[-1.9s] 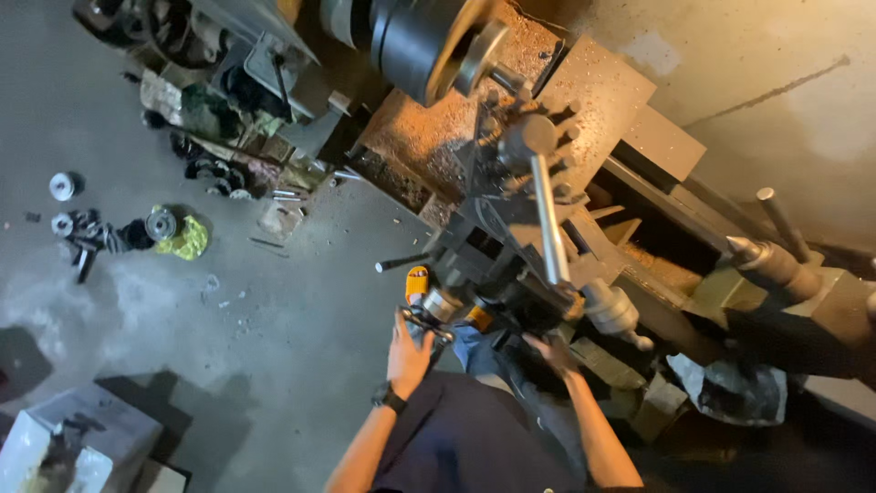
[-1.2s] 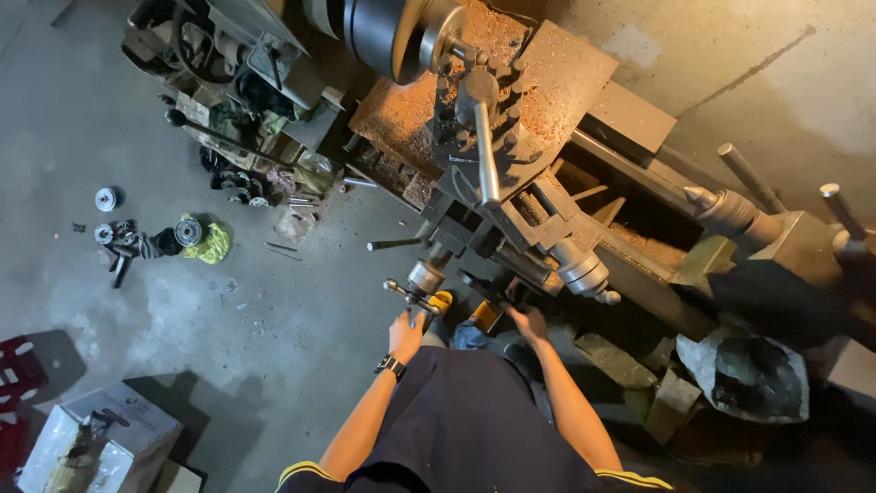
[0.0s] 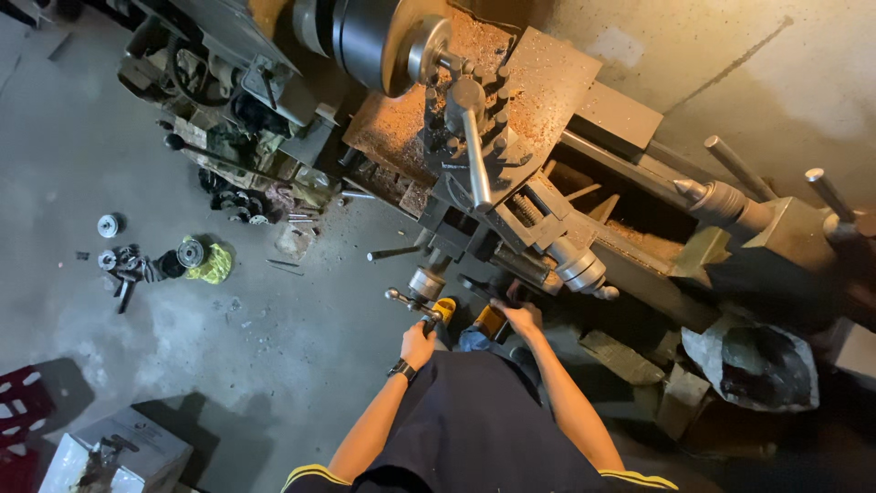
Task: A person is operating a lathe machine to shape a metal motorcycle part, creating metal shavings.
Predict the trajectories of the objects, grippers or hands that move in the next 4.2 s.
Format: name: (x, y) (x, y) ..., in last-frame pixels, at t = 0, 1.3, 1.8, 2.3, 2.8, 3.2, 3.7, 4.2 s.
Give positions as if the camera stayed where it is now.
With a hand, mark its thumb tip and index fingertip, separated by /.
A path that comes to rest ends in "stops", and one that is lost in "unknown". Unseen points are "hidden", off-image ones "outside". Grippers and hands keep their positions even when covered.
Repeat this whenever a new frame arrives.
left hand: (434, 330)/(425, 324) (416, 335)/(407, 332) (403, 307)/(394, 303) (404, 328)/(395, 327) (407, 313)/(400, 309) (392, 322)/(384, 313) (434, 342)/(426, 330) (407, 320)/(399, 320)

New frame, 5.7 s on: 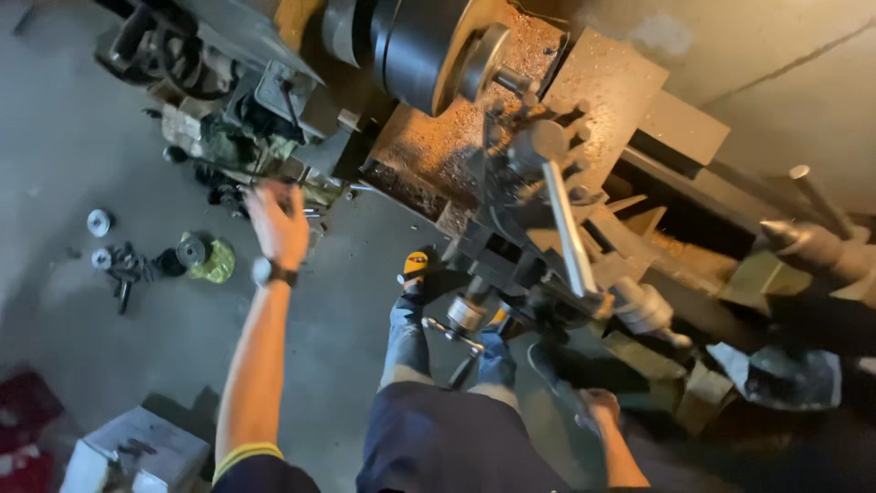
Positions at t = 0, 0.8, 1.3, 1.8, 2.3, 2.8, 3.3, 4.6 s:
black carriage handwheel: (561, 383) (535, 339) (530, 353) (522, 397) (520, 393) (543, 330) (537, 325) (533, 329)
short black switch lever: (290, 107) (271, 103) (264, 104) (259, 111) (265, 105) (280, 98) (285, 105) (285, 105)
left hand: (295, 190)/(285, 193) (271, 121)/(274, 105) (263, 109)/(264, 113) (258, 110)/(258, 120) (260, 112)/(258, 117) (271, 112)/(264, 119) (373, 232)/(374, 243) (483, 383)/(470, 388)
right hand: (580, 389)/(584, 392) (496, 317)/(503, 331) (522, 368)/(534, 378) (525, 388)/(531, 390) (531, 388)/(532, 388) (543, 368)/(548, 369) (536, 363)/(529, 366) (490, 327)/(490, 326)

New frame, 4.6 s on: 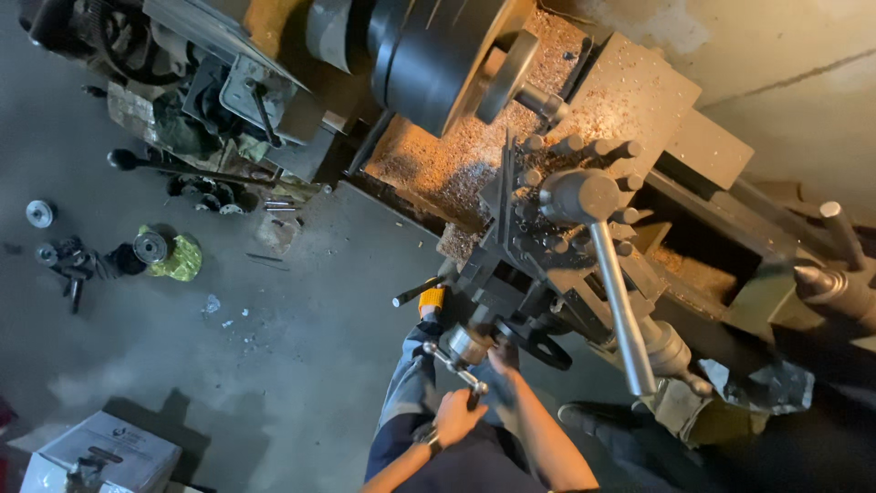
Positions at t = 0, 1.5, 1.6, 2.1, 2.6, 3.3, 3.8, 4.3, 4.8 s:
chrome cross-slide crank handle: (456, 368) (449, 361) (443, 358) (445, 351) (446, 352) (443, 345) (441, 344) (444, 348) (439, 342)
left hand: (485, 407)/(471, 411) (459, 350)/(458, 363) (458, 354)/(458, 364) (451, 355)/(446, 365) (455, 356)/(447, 366) (446, 348)/(446, 358) (446, 346)/(448, 358) (452, 352)/(445, 359) (443, 345)/(448, 357)
right hand: (487, 340)/(487, 338) (548, 365)/(551, 355) (548, 361)/(548, 349) (536, 358)/(541, 350) (530, 357)/(539, 354) (532, 361)/(548, 360) (527, 359)/(540, 358) (530, 357)/(549, 353) (530, 362)/(551, 358)

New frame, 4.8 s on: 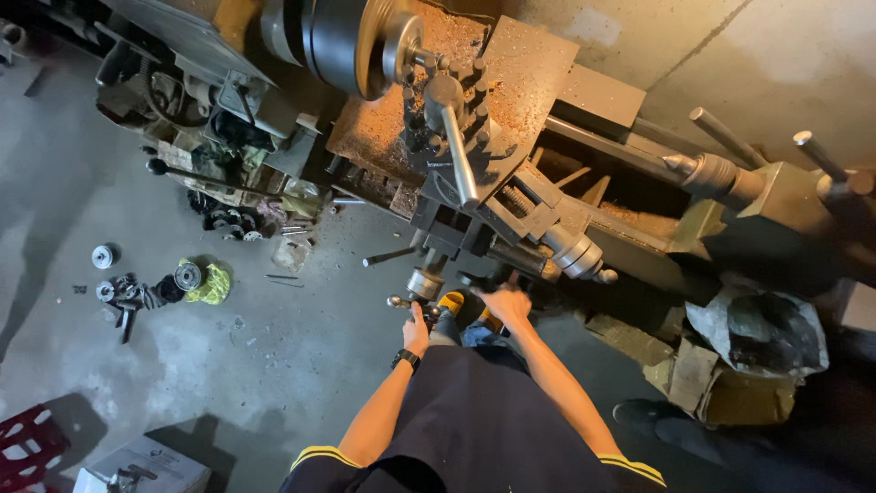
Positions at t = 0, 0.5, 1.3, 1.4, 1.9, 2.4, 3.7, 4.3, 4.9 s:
left hand: (412, 302)/(424, 321) (418, 303)/(428, 322) (418, 300)/(418, 327) (415, 303)/(426, 328) (444, 330)/(407, 315) (401, 336)/(398, 334) (433, 327)/(422, 328) (393, 325)/(392, 327) (437, 335)/(434, 340)
right hand: (471, 289)/(498, 294) (489, 301)/(502, 294) (487, 302)/(503, 296) (487, 299)/(502, 295) (493, 301)/(508, 300) (491, 301)/(511, 300) (490, 305)/(507, 310) (492, 302)/(507, 312) (486, 300)/(508, 303)

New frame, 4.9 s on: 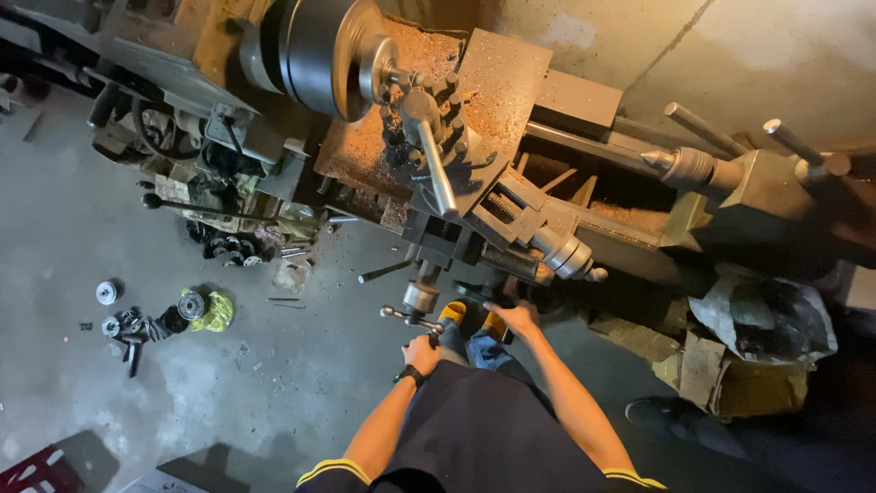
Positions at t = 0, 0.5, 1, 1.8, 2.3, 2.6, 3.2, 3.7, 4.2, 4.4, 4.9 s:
left hand: (437, 346)/(435, 350) (392, 322)/(390, 328) (415, 345)/(409, 350) (408, 333)/(403, 307) (396, 331)/(391, 332) (413, 324)/(405, 324) (431, 349)/(427, 346) (385, 324)/(378, 333) (393, 315)/(392, 323) (409, 334)/(405, 328) (381, 327)/(379, 337)

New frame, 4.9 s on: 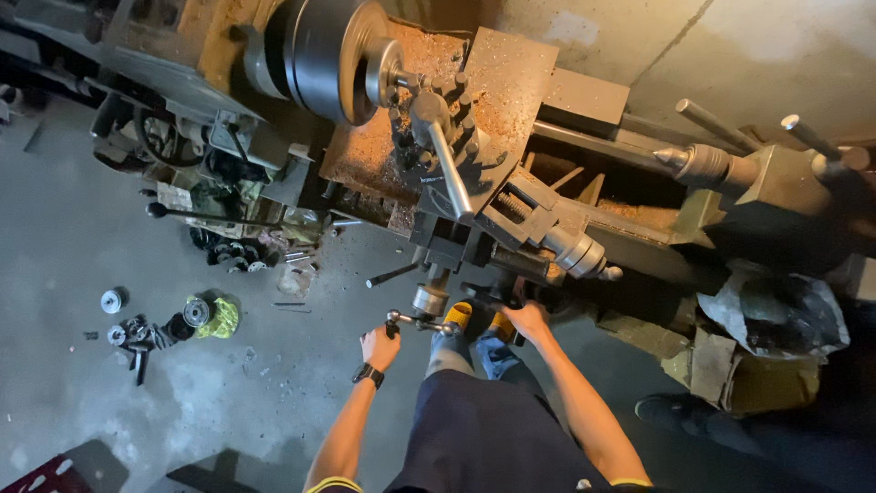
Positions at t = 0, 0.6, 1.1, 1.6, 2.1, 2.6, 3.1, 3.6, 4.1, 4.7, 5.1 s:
left hand: (394, 333)/(393, 342) (449, 351)/(446, 358) (409, 326)/(406, 331) (413, 345)/(407, 352) (452, 350)/(446, 355) (425, 346)/(422, 318) (408, 320)/(406, 328) (448, 335)/(443, 347) (415, 338)/(409, 342) (417, 327)/(415, 328) (451, 340)/(446, 348)

